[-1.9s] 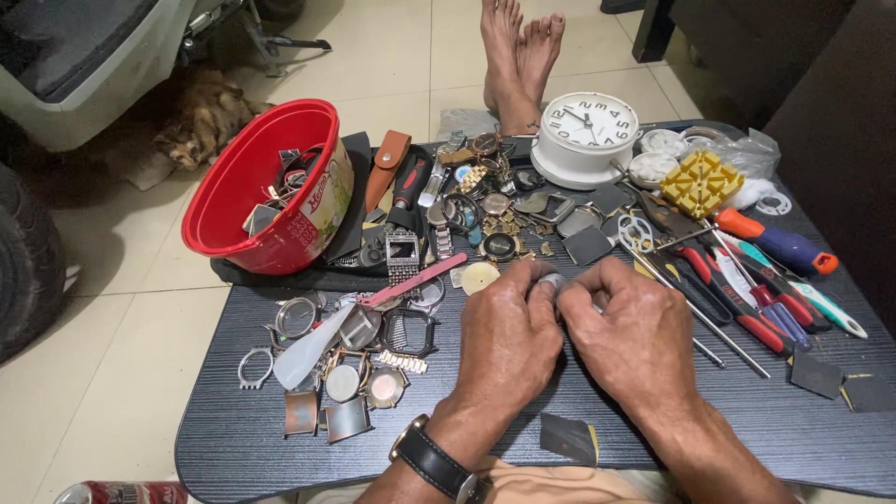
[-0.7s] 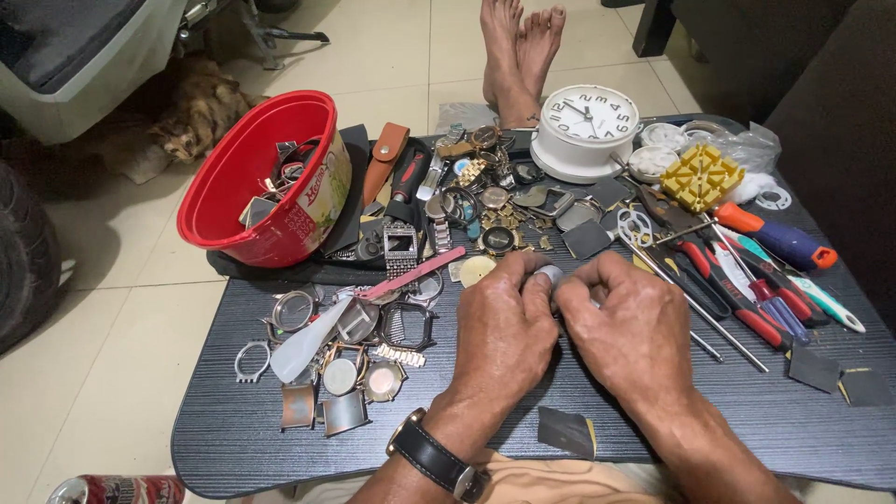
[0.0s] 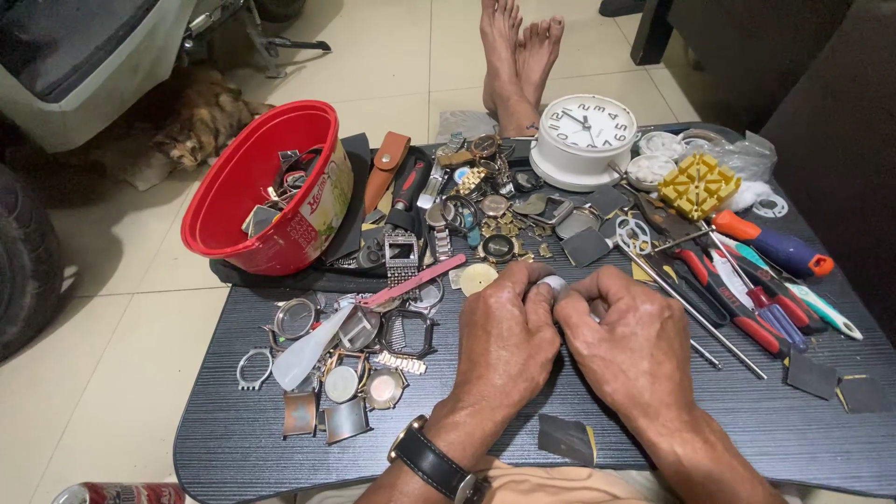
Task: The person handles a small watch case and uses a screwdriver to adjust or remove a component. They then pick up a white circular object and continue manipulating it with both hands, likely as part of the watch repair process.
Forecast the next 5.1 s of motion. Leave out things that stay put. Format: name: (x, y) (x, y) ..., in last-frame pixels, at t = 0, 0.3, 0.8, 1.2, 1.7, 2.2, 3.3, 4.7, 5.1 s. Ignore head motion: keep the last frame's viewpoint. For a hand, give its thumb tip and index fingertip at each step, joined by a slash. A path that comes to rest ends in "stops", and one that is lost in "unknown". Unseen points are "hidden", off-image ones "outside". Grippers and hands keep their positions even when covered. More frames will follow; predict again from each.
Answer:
small round white-grey watch disc: (552, 286) (550, 285) (552, 289) (539, 275) (541, 277) (540, 272) (539, 278) (534, 274) (533, 270)
small folded dark sandpaper piece: hidden hidden (566, 320) (554, 314) stops
left hand: (539, 295)/(547, 280) (538, 294)/(547, 277) (543, 284)/(544, 260) (537, 281)/(527, 247) (536, 287)/(542, 272) (537, 280)/(542, 261) (534, 280)/(536, 265) (531, 277)/(538, 262) (528, 275)/(535, 254)

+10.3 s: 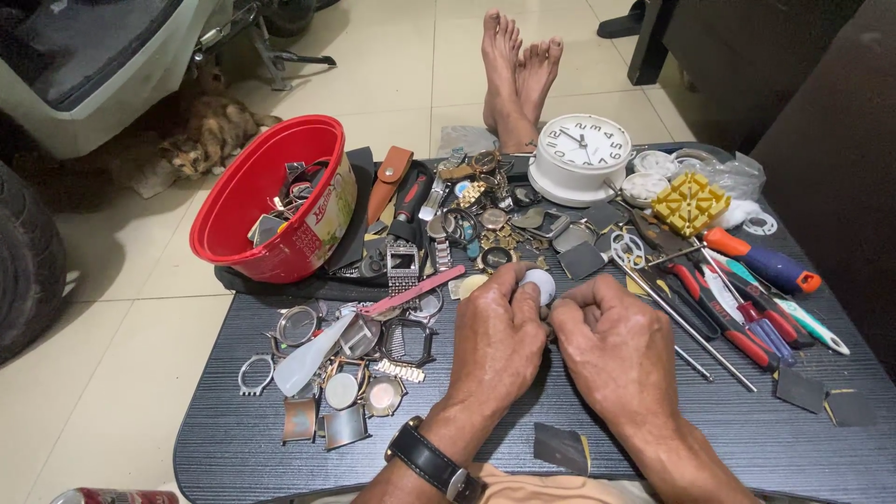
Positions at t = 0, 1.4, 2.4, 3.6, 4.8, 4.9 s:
left hand: (528, 293)/(540, 278) (531, 293)/(538, 275) (529, 290)/(535, 271) (530, 292)/(540, 273) (547, 291)/(549, 293) (549, 294)/(550, 301)

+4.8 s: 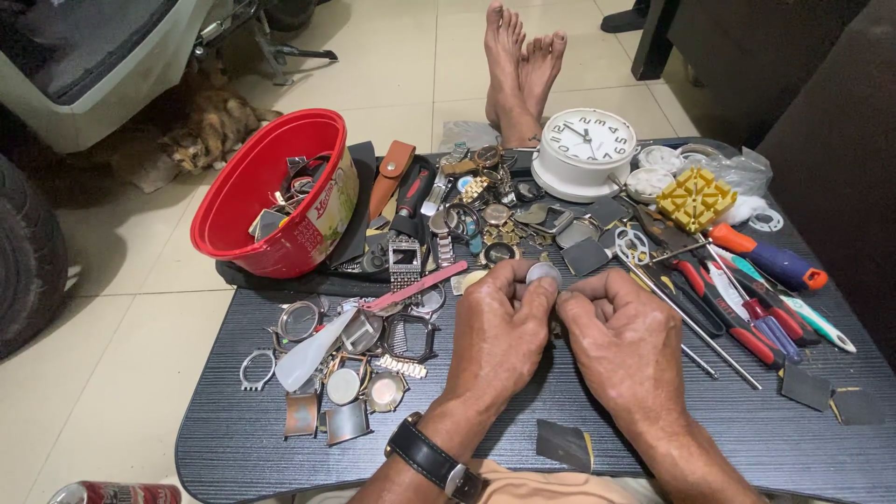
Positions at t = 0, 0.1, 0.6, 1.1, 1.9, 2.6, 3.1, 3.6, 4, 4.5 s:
left hand: (549, 286)/(551, 287) (552, 289)/(552, 296) (539, 286)/(543, 299) (539, 289)/(542, 304) (537, 286)/(541, 298) (539, 289)/(544, 300) (542, 290)/(542, 300) (541, 288)/(543, 298) (537, 286)/(535, 306) (539, 287)/(540, 308)

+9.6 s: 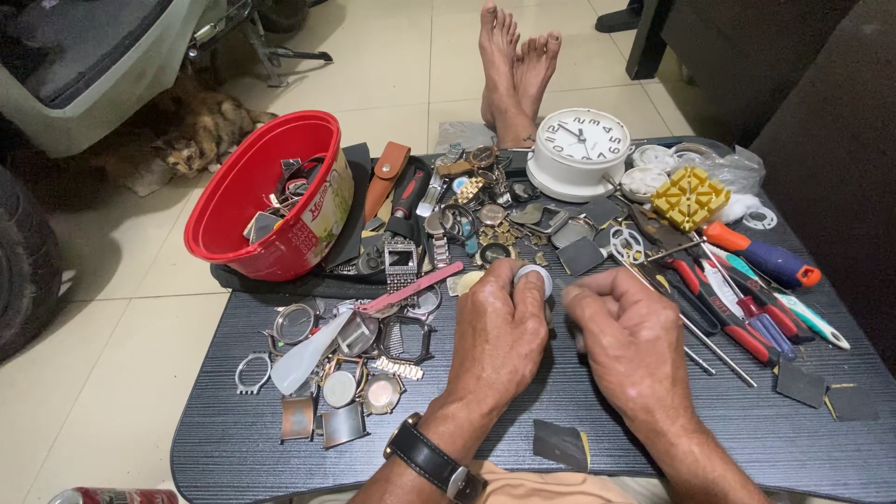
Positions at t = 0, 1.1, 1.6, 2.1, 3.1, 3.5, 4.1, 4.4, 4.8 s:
left hand: (532, 280)/(538, 290) (534, 279)/(541, 299) (542, 282)/(542, 308) stops

